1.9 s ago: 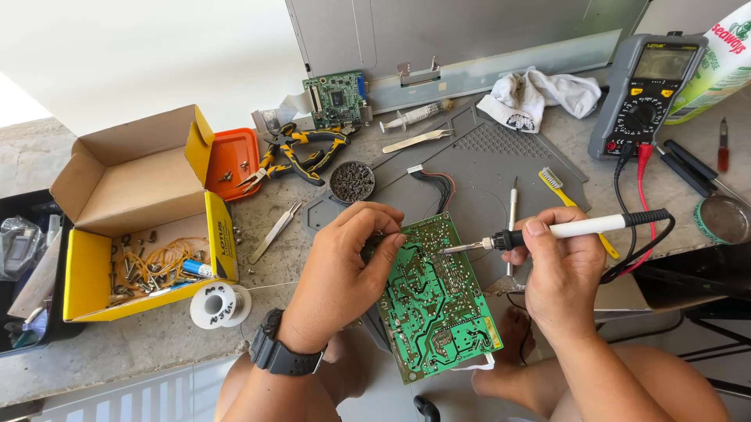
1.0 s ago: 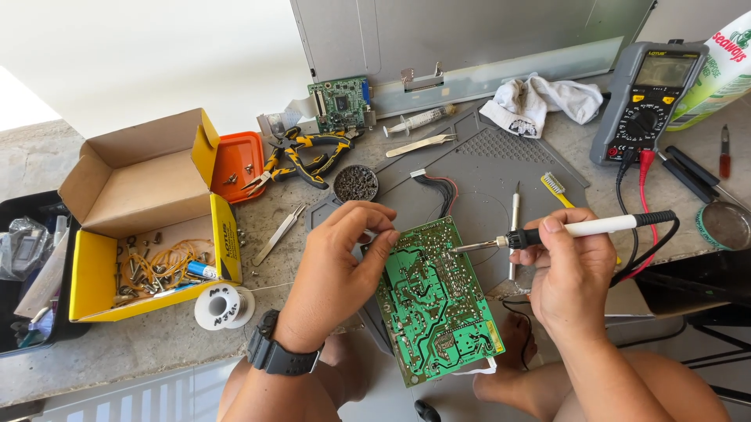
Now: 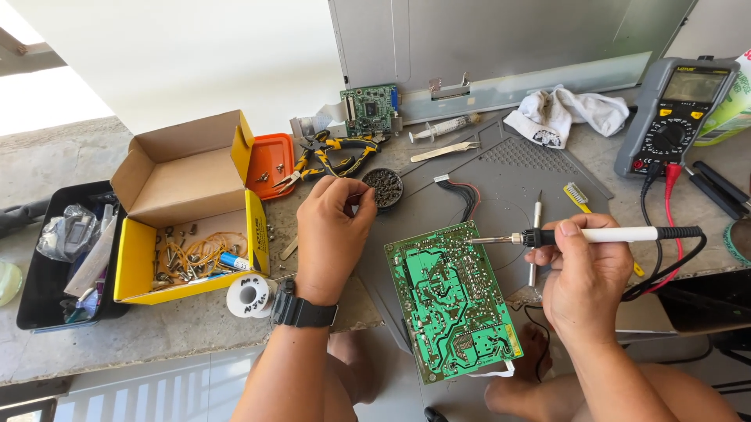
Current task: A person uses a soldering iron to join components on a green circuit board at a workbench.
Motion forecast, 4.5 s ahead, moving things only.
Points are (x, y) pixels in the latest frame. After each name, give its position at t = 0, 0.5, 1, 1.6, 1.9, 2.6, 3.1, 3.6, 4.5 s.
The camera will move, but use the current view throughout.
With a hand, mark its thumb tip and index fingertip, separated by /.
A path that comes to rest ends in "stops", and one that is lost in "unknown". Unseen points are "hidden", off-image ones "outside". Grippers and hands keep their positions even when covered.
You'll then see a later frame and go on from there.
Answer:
thin solder wire: (286, 275) (285, 278) (285, 278) (283, 279) (289, 278) (303, 282) stops
left hand: (368, 193)/(366, 201) (366, 196)/(367, 203) (366, 194)/(366, 200) (365, 196)/(365, 204) (397, 217)/(393, 221) (432, 253)/(429, 253) (434, 255)/(431, 254) (432, 255)/(429, 254) (431, 251)/(422, 252)
right hand: (569, 224)/(567, 229) (567, 224)/(566, 229) (567, 223)/(566, 228) (567, 224)/(566, 229) (570, 227)/(568, 232) (563, 234)/(561, 242) (556, 235)/(556, 240) stops

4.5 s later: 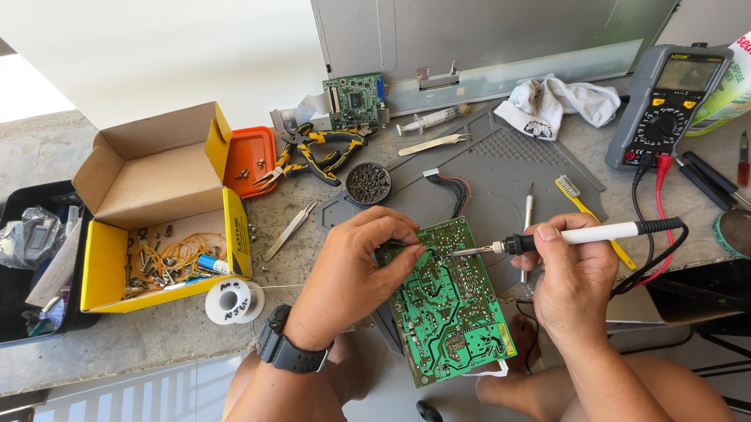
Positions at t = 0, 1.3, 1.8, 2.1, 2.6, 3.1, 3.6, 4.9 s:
white and black soldering iron: (556, 238) (557, 238) (556, 238) (556, 237) (570, 228) (565, 224) (563, 224) (580, 223)
thin solder wire: (286, 286) (288, 285) (286, 287) (286, 285) (287, 286) (289, 286) (294, 288) (272, 276)
left hand: (420, 248)/(412, 249) (428, 258)/(422, 255) (418, 248)/(413, 248) (420, 248)/(412, 247) (416, 237)/(407, 236) (392, 208)/(390, 209) (399, 216)/(393, 221) (349, 182)/(347, 194)
right hand: (546, 228)/(546, 234) (547, 229)/(546, 235) (545, 230)/(545, 235) (545, 228)/(544, 234) (563, 215)/(562, 222) (556, 209)/(554, 213) (554, 208)/(551, 211) (570, 211)/(567, 217)

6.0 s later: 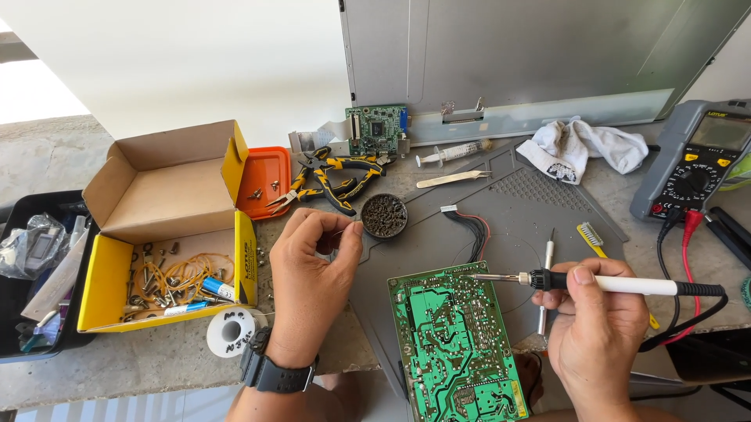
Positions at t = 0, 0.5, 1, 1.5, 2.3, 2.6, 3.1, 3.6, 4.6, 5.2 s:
white and black soldering iron: (589, 282) (586, 282) (584, 283) (584, 282) (601, 282) stops
left hand: (355, 225)/(354, 236) (356, 226)/(355, 240) (362, 229)/(359, 244) (361, 230)/(359, 242) (373, 240)/(370, 252) (373, 240)/(370, 252) (378, 240)/(374, 251) (376, 241)/(371, 252) (379, 241)/(375, 252) (367, 229)/(364, 239)
right hand: (585, 271)/(578, 273) (582, 271)/(576, 274) (578, 272)/(574, 274) (580, 271)/(575, 274) (596, 269)/(590, 275) (600, 267)/(592, 272) (599, 271)/(593, 275) (598, 270)/(591, 274) (600, 272)/(597, 277) (599, 271)/(599, 274)

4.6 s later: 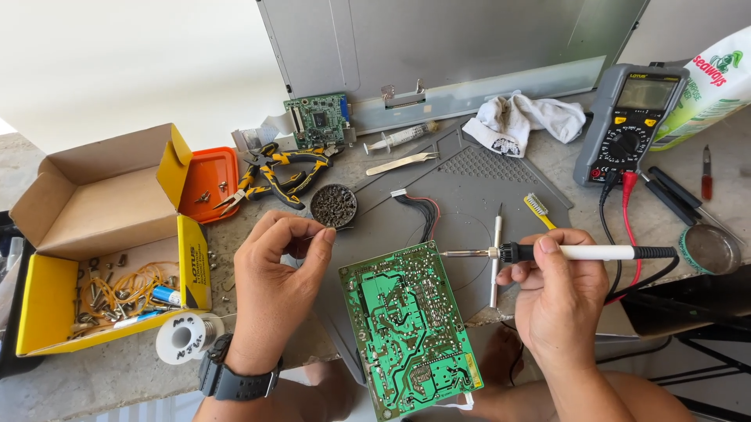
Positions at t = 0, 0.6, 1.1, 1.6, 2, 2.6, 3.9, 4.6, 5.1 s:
thin solder wire: (229, 315) (227, 319) (229, 317) (227, 317) (244, 316) (272, 307) (270, 309) stops
left hand: (328, 232)/(324, 243) (315, 221)/(313, 231) (319, 214)/(316, 223) (317, 216)/(316, 224) (360, 242)/(357, 247) (404, 258)/(400, 255) (406, 262)/(402, 262) (398, 256)/(394, 256) (396, 257)/(393, 257)

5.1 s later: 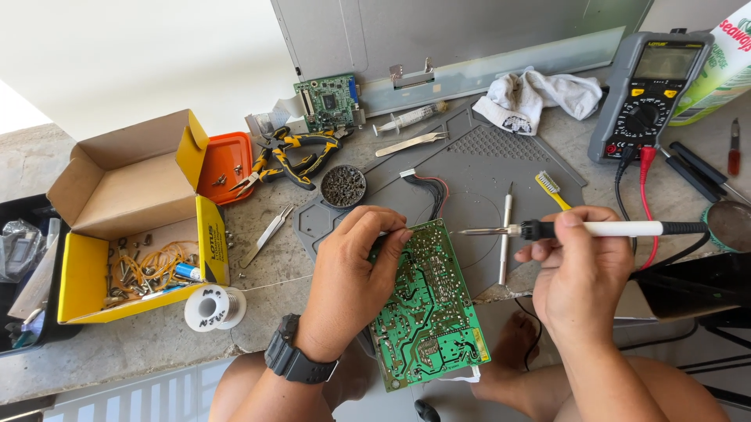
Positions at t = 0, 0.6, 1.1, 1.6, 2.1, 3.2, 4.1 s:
white and black soldering iron: (576, 229) (571, 227) (579, 233) (578, 236) (574, 236) (579, 237) (548, 225)
thin solder wire: (282, 282) (271, 288) (262, 289) (258, 288) (257, 287) (254, 289) (217, 289)
left hand: (403, 231)/(401, 231) (366, 219)/(364, 229) (352, 216)/(352, 228) (357, 221)/(355, 231) (357, 224)/(358, 231) (351, 222)/(352, 231) (313, 229)/(313, 241)
right hand: (567, 218)/(566, 221) (562, 215)/(563, 222) (571, 220)/(575, 226) (566, 224)/(565, 232) (561, 225)/(560, 233) (567, 226)/(565, 233) (534, 216)/(533, 229)

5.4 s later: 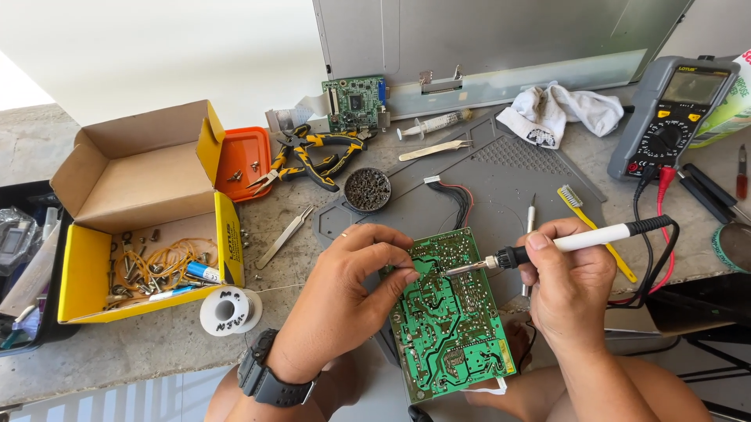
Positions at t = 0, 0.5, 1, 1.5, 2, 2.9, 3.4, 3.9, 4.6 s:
white and black soldering iron: (552, 246) (546, 245) (546, 244) (548, 243) (546, 244) (581, 249) (562, 253) stops
thin solder wire: (283, 287) (281, 287) (281, 287) (282, 288) (282, 287) (273, 290) (268, 292) (355, 222) (351, 242)
left hand: (413, 271)/(410, 271) (412, 270)/(409, 272) (410, 269)/(406, 272) (410, 267)/(405, 270) (410, 267)/(405, 271) (405, 283)/(398, 289) (398, 277)/(395, 279) (341, 229)/(340, 238) (360, 242)/(352, 251)
right hand: (537, 237)/(535, 244) (533, 237)/(531, 244) (532, 236)/(531, 244) (533, 234)/(532, 243) (532, 234)/(531, 242) (570, 239)/(566, 249) (549, 242)/(548, 251) (555, 239)/(555, 250) (549, 241)/(547, 252)

